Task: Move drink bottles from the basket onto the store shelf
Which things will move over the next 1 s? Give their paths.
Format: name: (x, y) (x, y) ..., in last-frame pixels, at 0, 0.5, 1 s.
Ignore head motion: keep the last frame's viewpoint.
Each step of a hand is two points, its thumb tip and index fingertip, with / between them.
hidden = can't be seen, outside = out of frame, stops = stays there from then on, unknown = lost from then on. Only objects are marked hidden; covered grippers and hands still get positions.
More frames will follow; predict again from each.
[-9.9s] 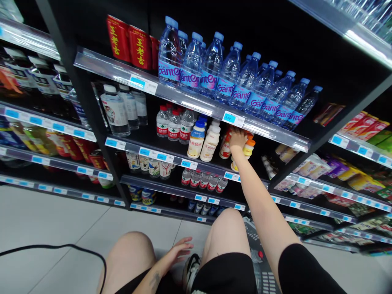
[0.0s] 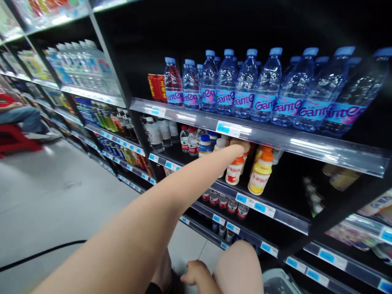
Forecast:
right hand: (183, 284)/(185, 272) (183, 283)/(187, 270) outside/(191, 285)

